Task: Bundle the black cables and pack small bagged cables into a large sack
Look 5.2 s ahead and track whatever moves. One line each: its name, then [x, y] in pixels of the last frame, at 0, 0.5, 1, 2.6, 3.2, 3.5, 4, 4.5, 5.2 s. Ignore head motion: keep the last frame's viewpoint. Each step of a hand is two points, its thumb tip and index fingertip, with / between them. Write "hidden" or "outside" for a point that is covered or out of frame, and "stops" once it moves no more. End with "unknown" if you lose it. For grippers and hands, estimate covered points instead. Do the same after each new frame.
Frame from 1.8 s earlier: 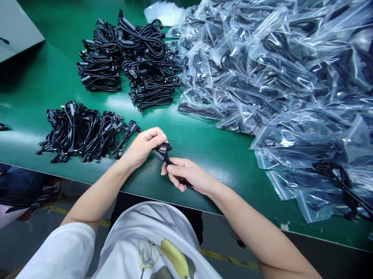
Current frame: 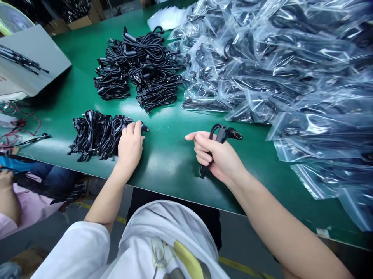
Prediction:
coiled black USB cable: [216, 143] [201, 155] [201, 151] hidden [195, 156] [188, 161] [197, 153] [203, 147] [209, 142]
coiled black USB cable: [140, 129] [176, 136] [180, 133] [160, 148] [164, 155] [168, 143] [174, 151] [182, 152] [191, 153]
left hand: [142, 137]/[142, 123] [174, 133]/[172, 121] [176, 124]/[173, 124] [169, 125]/[170, 131] [173, 138]/[173, 135] [175, 136]/[169, 132] [179, 138]/[174, 138] [178, 146]/[177, 132] [120, 139]/[112, 128]
right hand: [194, 134]/[188, 139] [175, 147]/[172, 148] [180, 147]/[188, 157] unknown

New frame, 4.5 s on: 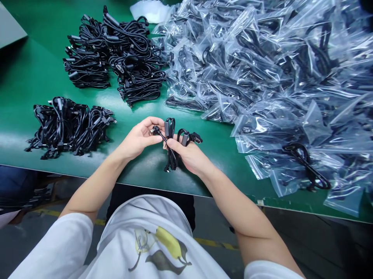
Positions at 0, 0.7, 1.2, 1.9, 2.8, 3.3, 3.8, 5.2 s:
coiled black USB cable: [185, 141] [191, 137] [184, 148] [181, 145] [181, 143] [194, 135] [205, 135] [193, 141]
coiled black USB cable: [171, 143] [181, 141] [175, 147] [172, 146] [171, 145] [187, 133] [194, 136] [184, 140]
coiled black USB cable: [99, 126] [98, 123] [140, 132] [154, 133] [159, 133] [181, 125] [198, 121] [177, 139]
coiled black USB cable: hidden hidden hidden [99, 126] [99, 126] [99, 126] [99, 126] [164, 125]
left hand: [164, 139]/[163, 126] [100, 133]/[89, 120] [139, 128]/[144, 117] [152, 117]/[147, 119] [158, 125]/[156, 116] [172, 144]/[169, 134] [177, 148]/[168, 148] [169, 125]/[163, 119]
right hand: [165, 139]/[164, 148] [167, 144]/[174, 138] [163, 142]/[157, 140] [159, 144]/[158, 146] [160, 142]/[158, 147] [174, 128]/[171, 128] [188, 129]/[182, 127] [165, 143]/[165, 140]

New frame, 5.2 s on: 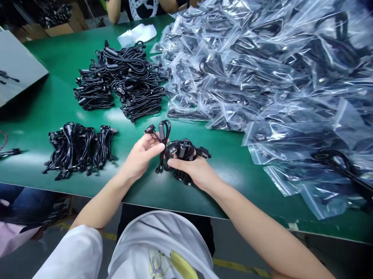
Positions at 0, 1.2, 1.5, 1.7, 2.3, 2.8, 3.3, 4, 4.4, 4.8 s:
coiled black USB cable: [195, 157] [186, 157] [186, 155] [189, 150] [188, 149] [217, 145] [222, 150] [224, 164] [224, 164] [185, 162]
coiled black USB cable: [186, 157] [180, 160] [181, 159] [183, 156] [183, 156] [206, 146] [210, 149] [206, 153] [208, 155] [178, 162]
coiled black USB cable: [177, 157] [172, 162] [174, 161] [178, 159] [178, 158] [207, 140] [214, 143] [209, 157] [206, 159] [174, 165]
coiled black USB cable: [162, 143] [163, 156] [163, 157] [168, 156] [167, 157] [189, 140] [195, 138] [188, 143] [186, 142] [167, 161]
left hand: [166, 144]/[163, 137] [160, 147]/[155, 140] [160, 149]/[156, 141] [161, 152]/[159, 138] [160, 146]/[158, 141] [175, 170]/[170, 163] [177, 171]/[171, 169] [177, 172]/[173, 167] [179, 175]/[174, 171] [109, 149]/[102, 139]
right hand: [165, 162]/[167, 157] [160, 164]/[161, 160] [162, 164]/[166, 162] [165, 160]/[172, 159] [166, 161]/[169, 160] [185, 140]/[193, 140] [186, 146]/[194, 144] [180, 162]/[177, 151] [178, 162]/[179, 156] [162, 173]/[164, 168]

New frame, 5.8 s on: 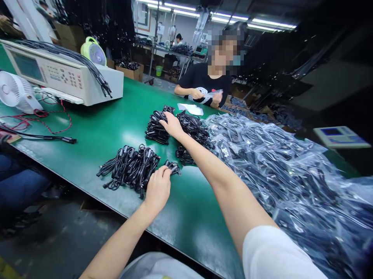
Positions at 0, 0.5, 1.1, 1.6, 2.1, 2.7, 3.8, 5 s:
coiled black USB cable: [170, 169] [224, 199] [229, 205] [225, 206] [247, 210] [271, 214] [252, 228] [242, 230]
coiled black USB cable: hidden [167, 174] [167, 174] [167, 174] [167, 174] [167, 174] [177, 173] [232, 211]
left hand: [166, 178]/[172, 175] [234, 205]/[223, 189] [245, 206]/[227, 199] [234, 204]/[223, 194] [238, 222]/[228, 202] [245, 229]/[233, 224] [178, 176]/[177, 166] [238, 210]/[222, 199]
right hand: [162, 122]/[164, 116] [210, 208]/[206, 205] [231, 217]/[223, 210] [223, 217]/[217, 216] [248, 210]/[236, 208] [273, 215]/[262, 212] [237, 220]/[231, 218] [228, 225]/[227, 224]

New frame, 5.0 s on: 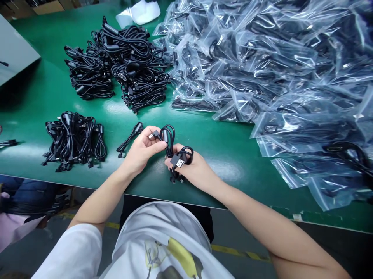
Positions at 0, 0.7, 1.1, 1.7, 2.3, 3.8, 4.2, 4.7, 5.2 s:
coiled black USB cable: [183, 161] [181, 160] [181, 161] [189, 155] [213, 141] [184, 151] [183, 155] [184, 150] [182, 152]
coiled black USB cable: [168, 146] [165, 148] [169, 152] [177, 151] [202, 130] [178, 151] [177, 154] [178, 149] [176, 150]
coiled black USB cable: [129, 139] [129, 139] [129, 139] [129, 139] [129, 139] [162, 148] [164, 154] [164, 149] [157, 156]
left hand: [169, 143]/[161, 136] [164, 142]/[161, 130] [165, 143]/[162, 135] [159, 136]/[164, 132] [183, 158]/[182, 163] [161, 143]/[160, 137] [160, 143]/[156, 142] [160, 138]/[156, 132] [162, 136]/[154, 139]
right hand: [162, 163]/[169, 161] [164, 160]/[170, 165] [163, 161]/[160, 161] [172, 148]/[165, 149] [200, 131]/[194, 122] [164, 157]/[171, 150] [167, 157]/[172, 151] [168, 150]/[175, 146] [163, 154]/[169, 151]

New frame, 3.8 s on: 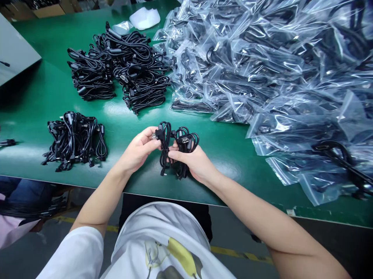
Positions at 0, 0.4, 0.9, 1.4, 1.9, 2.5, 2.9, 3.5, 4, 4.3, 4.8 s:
coiled black USB cable: [185, 149] [184, 152] [184, 148] [182, 151] [182, 153] [208, 139] [212, 138] [210, 141] [209, 140] [208, 139] [196, 144]
coiled black USB cable: [179, 149] [178, 152] [179, 147] [178, 149] [177, 153] [203, 137] [206, 135] [204, 138] [202, 138] [202, 137] [190, 142]
coiled black USB cable: [165, 146] [166, 151] [167, 147] [160, 154] [163, 153] [193, 132] [194, 133] [194, 136] [192, 136] [191, 135] [184, 127]
left hand: [163, 141]/[162, 136] [162, 141]/[158, 140] [162, 136]/[158, 132] [164, 135]/[155, 138] [171, 137]/[162, 140] [181, 160]/[174, 143] [179, 154]/[176, 150] [181, 155]/[177, 149] [179, 158]/[175, 149] [178, 154]/[175, 147] [177, 152]/[171, 144]
right hand: [165, 155]/[172, 148] [169, 154]/[173, 149] [170, 149]/[176, 145] [165, 152]/[170, 150] [166, 153]/[171, 147] [191, 135]/[192, 128] [193, 130]/[199, 133] [193, 130]/[200, 132] [192, 130]/[197, 132] [192, 131]/[194, 132] [176, 151]/[177, 138]

